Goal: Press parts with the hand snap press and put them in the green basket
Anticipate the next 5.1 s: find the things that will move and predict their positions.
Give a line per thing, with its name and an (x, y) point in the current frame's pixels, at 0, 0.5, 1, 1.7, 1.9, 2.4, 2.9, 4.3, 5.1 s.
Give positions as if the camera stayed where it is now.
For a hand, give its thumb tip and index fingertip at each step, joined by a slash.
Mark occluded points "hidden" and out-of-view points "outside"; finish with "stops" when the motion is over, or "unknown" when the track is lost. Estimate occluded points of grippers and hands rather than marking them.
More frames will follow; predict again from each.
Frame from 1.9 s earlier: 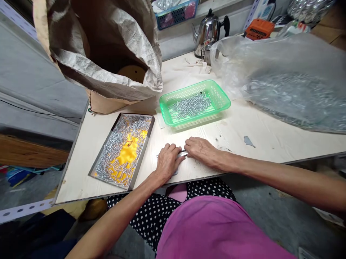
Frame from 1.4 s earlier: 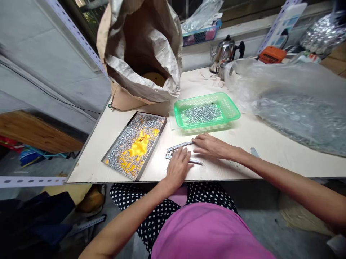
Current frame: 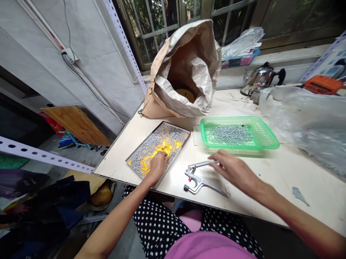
silver hand snap press: (201, 178) (200, 176) (199, 173) (201, 173) (201, 173) (201, 174) (201, 176) (216, 174) (204, 168)
small metal part: hidden (166, 154) (186, 172) (191, 178) (190, 178) (190, 181) (190, 184) hidden hidden
left hand: (167, 157)/(167, 160) (167, 155)/(168, 155) (183, 175)/(184, 178) (193, 178)/(188, 180) (194, 179)/(188, 181) (190, 181)/(188, 184) (192, 184)/(188, 186) (221, 176)/(215, 172) (242, 216)/(237, 198)
right hand: (213, 162)/(210, 160) (212, 187)/(209, 186) (211, 186)/(211, 187) (212, 185)/(211, 187) (212, 185)/(211, 186) (212, 188)/(211, 182) (212, 188)/(211, 163) (225, 172)/(225, 175) (223, 158)/(225, 160)

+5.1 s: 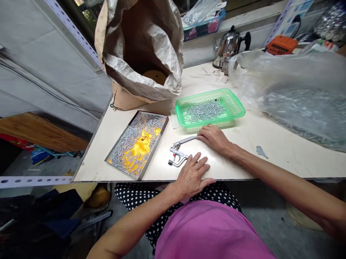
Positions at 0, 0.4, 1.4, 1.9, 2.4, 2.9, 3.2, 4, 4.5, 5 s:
silver hand snap press: (183, 150) (184, 149) (181, 150) (181, 150) (181, 150) (181, 151) (182, 149) (187, 152) (188, 158) (189, 159)
small metal part: hidden hidden hidden (138, 150) (127, 156) (163, 155) (174, 156) (178, 165) (181, 170) (180, 171)
left hand: (215, 182)/(212, 168) (216, 198)/(212, 180) (139, 153)/(139, 155) (141, 152)/(140, 152) (131, 154)/(127, 156) (165, 154)/(163, 156) (175, 154)/(172, 158) (181, 165)/(175, 170) (186, 170)/(180, 175) (184, 170)/(178, 175)
right hand: (199, 136)/(201, 137) (173, 159)/(175, 160) (177, 154)/(176, 157) (137, 150)/(140, 151) (133, 149)/(132, 151) (186, 159)/(185, 155) (190, 158)/(191, 159) (195, 163)/(191, 146) (198, 165)/(191, 145) (199, 166)/(194, 148)

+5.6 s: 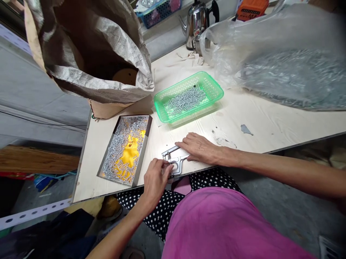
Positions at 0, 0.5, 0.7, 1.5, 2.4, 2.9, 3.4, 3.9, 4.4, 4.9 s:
silver hand snap press: (177, 156) (185, 152) (187, 149) (173, 154) (165, 165) (171, 160) (173, 156) (174, 157) (174, 156) (177, 157)
small metal part: hidden hidden hidden hidden hidden (135, 156) (167, 168) (168, 170) (169, 171) hidden
left hand: (173, 165)/(170, 164) (189, 160)/(186, 142) (190, 155)/(187, 147) (203, 170)/(198, 155) (127, 164)/(130, 162) (137, 158)/(139, 160) (170, 166)/(165, 173) (171, 170)/(167, 175) (172, 169)/(168, 174) (180, 165)/(177, 152)
right hand: (186, 157)/(177, 146) (197, 159)/(188, 140) (194, 152)/(192, 144) (185, 136)/(187, 137) (158, 146)/(156, 148) (181, 164)/(181, 163) (185, 160)/(185, 163) (186, 161)/(185, 164) (188, 163)/(176, 139) (188, 162)/(176, 144)

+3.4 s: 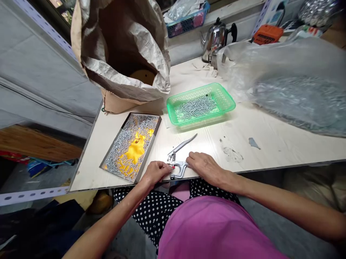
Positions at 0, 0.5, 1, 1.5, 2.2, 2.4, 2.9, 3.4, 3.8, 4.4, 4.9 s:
silver hand snap press: (181, 158) (181, 158) (182, 158) (184, 159) (191, 157) (184, 155) (181, 152) (175, 163) (175, 163) (177, 163) (174, 157)
left hand: (176, 167)/(170, 173) (177, 171)/(172, 176) (177, 171)/(173, 175) (186, 167)/(185, 154) (194, 163)/(193, 155) (200, 174)/(199, 160) (212, 197)/(206, 175) (130, 155)/(134, 155) (123, 159)/(127, 159) (126, 153)/(127, 156) (131, 154)/(135, 158)
right hand: (190, 164)/(190, 166) (192, 164)/(190, 167) (194, 167)/(185, 142) (194, 166)/(185, 146) (199, 160)/(199, 156) (198, 149)/(199, 147) (171, 173)/(174, 172) (176, 116)/(176, 119) (185, 148)/(184, 149) (175, 155)/(175, 158) (131, 151)/(133, 153)

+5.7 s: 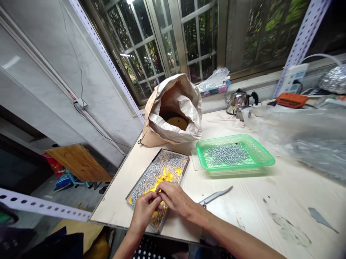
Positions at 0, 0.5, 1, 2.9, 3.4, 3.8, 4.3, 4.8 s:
silver hand snap press: (208, 209) (208, 209) (215, 217) (214, 214) (225, 214) (228, 207) (211, 203) (211, 202)
small metal part: (159, 194) (155, 188) (200, 216) hidden hidden hidden hidden hidden
left hand: (164, 197)/(162, 203) (160, 188)/(157, 188) (202, 217)/(197, 217) unknown
right hand: (160, 195)/(157, 197) (166, 188)/(162, 185) (231, 232)/(225, 222) (231, 227)/(226, 204) (241, 235)/(231, 204) (235, 209)/(237, 213) (231, 199)/(231, 195) (202, 221)/(205, 222)

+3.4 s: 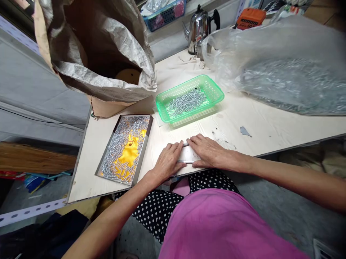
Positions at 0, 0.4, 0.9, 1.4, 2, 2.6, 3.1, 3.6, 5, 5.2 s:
silver hand snap press: (182, 155) (185, 149) (172, 151) (171, 150) (165, 159) (166, 152) (170, 154) (172, 153) (180, 155) (183, 154)
small metal part: hidden hidden hidden hidden hidden (152, 157) (164, 164) (166, 166) hidden hidden
left hand: (186, 162)/(186, 143) (187, 152)/(184, 151) (195, 166)/(192, 152) (203, 192)/(201, 179) (124, 166)/(125, 168) (152, 158)/(151, 159) (167, 162)/(164, 166) (170, 165)/(165, 170) (184, 164)/(183, 145) (186, 163)/(185, 144)
right hand: (193, 163)/(187, 146) (190, 148)/(192, 150) (187, 142)/(187, 139) (165, 167)/(167, 166) (167, 109)/(165, 107) (165, 159)/(163, 156) (179, 159)/(178, 156) (188, 160)/(183, 158) (190, 164)/(184, 147) (195, 162)/(189, 148)

